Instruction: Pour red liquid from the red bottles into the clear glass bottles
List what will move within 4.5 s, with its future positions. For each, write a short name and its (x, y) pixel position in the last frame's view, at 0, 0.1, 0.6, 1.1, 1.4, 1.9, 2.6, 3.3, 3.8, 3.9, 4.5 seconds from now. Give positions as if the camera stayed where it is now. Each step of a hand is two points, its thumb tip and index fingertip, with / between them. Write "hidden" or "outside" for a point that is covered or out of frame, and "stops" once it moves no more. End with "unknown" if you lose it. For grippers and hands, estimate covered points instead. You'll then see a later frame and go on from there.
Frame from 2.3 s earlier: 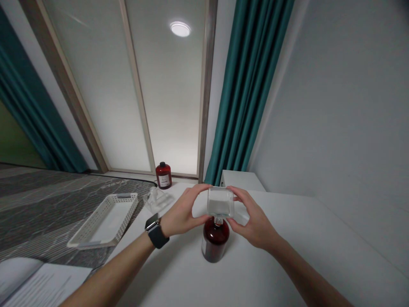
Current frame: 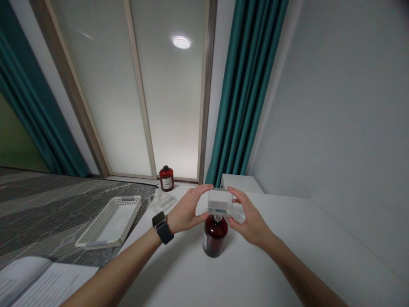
right hand: (230, 215)/(228, 190) (230, 215)/(228, 190) (230, 215)/(228, 191) (230, 215)/(229, 192) (230, 215)/(229, 192) (227, 213)/(227, 187) (227, 213)/(226, 187) (230, 216)/(227, 193) (230, 217)/(227, 197) stops

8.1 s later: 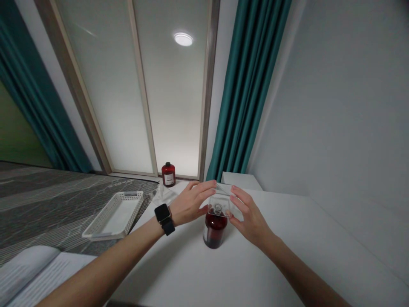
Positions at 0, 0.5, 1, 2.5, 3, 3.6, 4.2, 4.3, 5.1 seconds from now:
clear square glass bottle: (220, 200) (220, 197) (221, 196) (233, 215) (232, 212) (222, 199) stops
left hand: (208, 203)/(217, 193) (210, 205)/(215, 188) (211, 207)/(215, 182) (212, 237)/(212, 212) stops
right hand: (230, 210)/(230, 198) (230, 209)/(226, 191) (228, 208)/(227, 184) (242, 218)/(238, 206) (233, 220)/(233, 204) (223, 203)/(225, 190) (255, 206)/(251, 199) (255, 207)/(252, 200) (250, 207)/(247, 200)

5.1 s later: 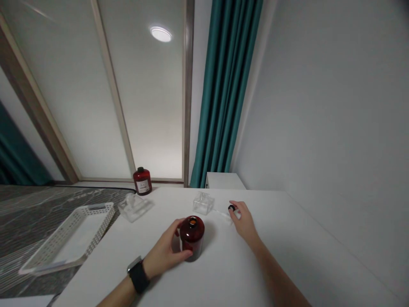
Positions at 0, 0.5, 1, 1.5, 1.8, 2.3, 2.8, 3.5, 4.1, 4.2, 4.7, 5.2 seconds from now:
small black bottle cap: (231, 208) (213, 219) (215, 214) (194, 217) (191, 221) stops
left hand: (188, 251)/(190, 221) (190, 255)/(189, 220) (189, 255)/(188, 217) (192, 255)/(189, 219) (189, 251)/(186, 217) (186, 241)/(186, 226) (186, 240)/(187, 227) (185, 241)/(186, 227) (195, 222)/(192, 213) (192, 219)/(191, 217) (196, 224)/(196, 219) (195, 225)/(195, 220)
right hand: (230, 209)/(228, 202) (213, 220)/(211, 217) (216, 214)/(217, 214) (199, 218)/(196, 218) (196, 221)/(192, 222) (196, 223)/(190, 224) (199, 223)/(193, 221) (204, 222)/(200, 213) (196, 236)/(202, 210) stops

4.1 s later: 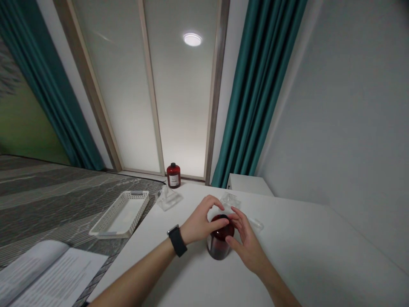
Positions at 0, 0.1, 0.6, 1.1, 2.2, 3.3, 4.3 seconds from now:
left hand: (227, 220)/(224, 211) (224, 217)/(222, 215) (228, 223)/(228, 218) (227, 224)/(227, 219) (229, 225)/(224, 221) (230, 226)/(224, 221) (217, 234)/(215, 216)

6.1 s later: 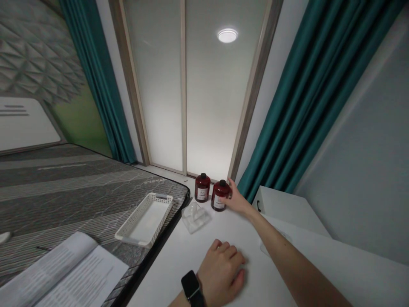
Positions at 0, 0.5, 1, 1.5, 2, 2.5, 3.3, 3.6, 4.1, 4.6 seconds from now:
clear square glass bottle: (272, 245) (272, 245) (272, 245) (272, 245) (272, 245) (272, 245) (259, 260) (253, 273) (232, 234) (254, 267)
left hand: (242, 274)/(244, 268) (246, 284)/(245, 278) (247, 284)/(246, 274) (246, 285)/(243, 275) (222, 248)/(225, 242) (227, 251)/(231, 250) (244, 274)/(242, 234) (247, 288)/(248, 250) (232, 245)/(228, 221) (247, 282)/(253, 248)

